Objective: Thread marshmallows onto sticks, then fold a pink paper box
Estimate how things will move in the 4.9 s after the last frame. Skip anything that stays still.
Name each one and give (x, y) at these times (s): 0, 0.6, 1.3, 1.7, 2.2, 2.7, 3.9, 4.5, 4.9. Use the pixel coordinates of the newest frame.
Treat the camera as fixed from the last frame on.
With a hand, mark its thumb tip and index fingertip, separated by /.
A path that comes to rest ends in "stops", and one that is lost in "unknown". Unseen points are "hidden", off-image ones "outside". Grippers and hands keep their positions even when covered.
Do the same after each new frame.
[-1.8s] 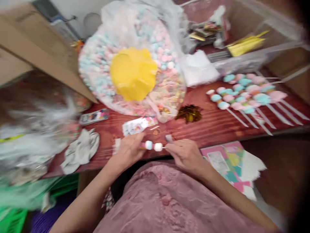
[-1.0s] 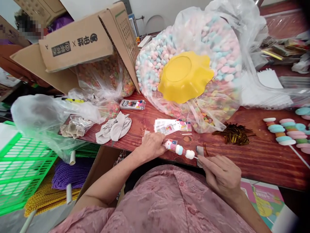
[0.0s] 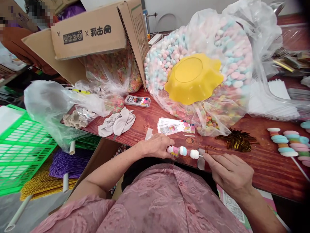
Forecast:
marshmallow skewer with white end: (183, 151) (183, 147) (182, 149) (180, 153) (180, 153) (178, 154) (189, 137) (164, 145) (155, 147)
clear printed candy wrapper: (172, 150) (175, 143) (172, 148) (172, 150) (171, 152) (171, 151) (169, 125) (147, 131) (141, 136)
left hand: (176, 159)/(169, 151) (174, 143)/(172, 141) (177, 154)/(171, 150) (178, 159)/(171, 153) (178, 163)/(171, 154) (181, 164)/(172, 153) (173, 149)/(169, 142) (158, 125)/(159, 137) (143, 130)/(146, 139)
right hand: (212, 161)/(202, 156) (205, 166)/(200, 162) (208, 161)/(199, 157) (207, 162)/(198, 161) (202, 160)/(197, 157) (204, 164)/(193, 162) (205, 155)/(202, 151) (184, 161)/(177, 156) (168, 157)/(171, 165)

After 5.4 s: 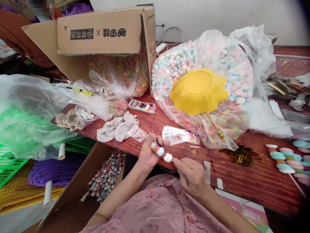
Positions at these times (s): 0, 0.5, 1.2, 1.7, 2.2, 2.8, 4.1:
marshmallow skewer with white end: (160, 151) (161, 148) (165, 148) (166, 149) (165, 150) (165, 148) (186, 156)
clear printed candy wrapper: (146, 139) (150, 137) (156, 140) (158, 139) (155, 138) (159, 143) (188, 153)
left hand: (155, 134)/(155, 145) (164, 140)/(162, 146) (165, 135)/(164, 143) (171, 139)/(168, 145) (164, 135)/(165, 141) (174, 145)/(174, 149) (184, 191)/(169, 193)
right hand: (180, 165)/(170, 161) (173, 159)/(172, 166) (177, 158)/(175, 159) (181, 163)/(178, 166) (184, 169)/(181, 171) (178, 163)/(173, 163) (180, 172)/(172, 174)

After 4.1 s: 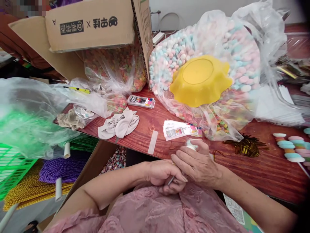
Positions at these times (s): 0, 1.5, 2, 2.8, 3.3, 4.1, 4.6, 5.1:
marshmallow skewer with white end: (188, 149) (201, 164) (205, 156) (165, 129) (198, 134) (206, 144) (233, 220) (209, 166)
clear printed candy wrapper: (190, 146) hidden (211, 154) (167, 124) (202, 129) (214, 140) outside (211, 168)
gold twist tie: hidden hidden hidden hidden (186, 144) (193, 152) (205, 192) hidden
left hand: (187, 184)/(172, 186) (198, 165)/(193, 174) (191, 159)/(186, 168) (165, 140)/(164, 145) (188, 146)/(185, 155) (197, 151)/(191, 159) (205, 193)/(199, 195) (207, 167)/(204, 170)
right hand: (183, 165)/(174, 168) (209, 168)/(199, 162) (224, 156)/(221, 148) (195, 149)/(193, 153) (192, 151)/(182, 144) (194, 154)/(195, 161) (224, 197)/(207, 190) (215, 163)/(211, 166)

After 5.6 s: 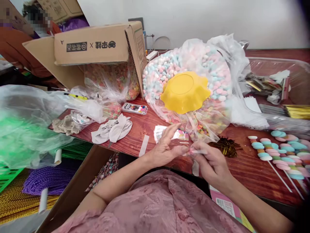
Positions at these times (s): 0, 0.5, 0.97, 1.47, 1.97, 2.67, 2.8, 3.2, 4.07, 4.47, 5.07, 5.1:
marshmallow skewer with white end: (195, 151) (163, 167) hidden hidden hidden hidden hidden hidden hidden hidden hidden hidden
clear printed candy wrapper: (197, 151) (161, 163) hidden hidden hidden hidden hidden hidden hidden hidden hidden hidden
left hand: (188, 151)/(191, 134) (157, 160)/(165, 159) (150, 155)/(150, 150) (168, 136)/(169, 138) (168, 137)/(169, 141) (171, 138)/(169, 141) (171, 137)/(169, 141) stops
right hand: (187, 155)/(187, 160) (161, 166)/(165, 168) (166, 167)/(168, 173) (278, 171)/(273, 168) (280, 161)/(275, 163) (301, 157)/(291, 160) (291, 144)/(283, 145) (284, 141)/(274, 141) outside outside unknown

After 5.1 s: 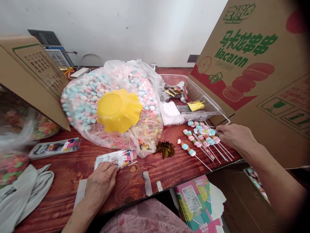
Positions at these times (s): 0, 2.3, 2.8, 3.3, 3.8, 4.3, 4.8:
marshmallow skewer with blue end: hidden hidden hidden hidden (146, 172) (139, 185) (137, 192)
clear printed candy wrapper: hidden (118, 161) (118, 161) (118, 160) (117, 175) (126, 183) (132, 192)
left hand: (116, 167)/(117, 169) (111, 172)/(115, 175) (112, 170)/(115, 173) (113, 168)/(112, 171) (115, 175)/(115, 178) (123, 188)/(126, 189) (130, 198)/(128, 193)

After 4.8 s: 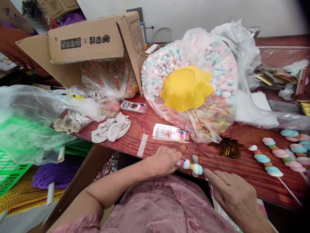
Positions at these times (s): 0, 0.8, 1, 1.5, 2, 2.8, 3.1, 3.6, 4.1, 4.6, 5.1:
marshmallow skewer with blue end: (187, 165) (183, 164) (181, 164) (184, 166) (184, 153) (166, 152) (161, 152) (158, 149) (150, 147) (151, 149) (149, 144)
clear printed candy wrapper: (180, 162) (176, 162) (175, 164) (152, 154) (165, 139) (151, 139) (148, 137) (141, 138) (143, 137) (141, 140) (143, 139)
left hand: (179, 166)/(177, 161) (183, 177)/(177, 163) (184, 179)/(178, 166) (185, 177)/(185, 161) (176, 157)/(178, 148) (154, 133)/(158, 142) (152, 128)/(155, 140) (147, 133)/(149, 142) (153, 140)/(154, 146) (149, 136)/(148, 145) (151, 134)/(151, 143)
right hand: (213, 177)/(203, 172) (210, 170)/(201, 168) (204, 170)/(196, 169) (192, 168)/(190, 173) (196, 165)/(193, 167) (179, 163)/(177, 169) (177, 164)/(171, 162) (171, 159)/(170, 167) (161, 159)/(162, 168) (163, 159)/(160, 162) (163, 160)/(163, 168)

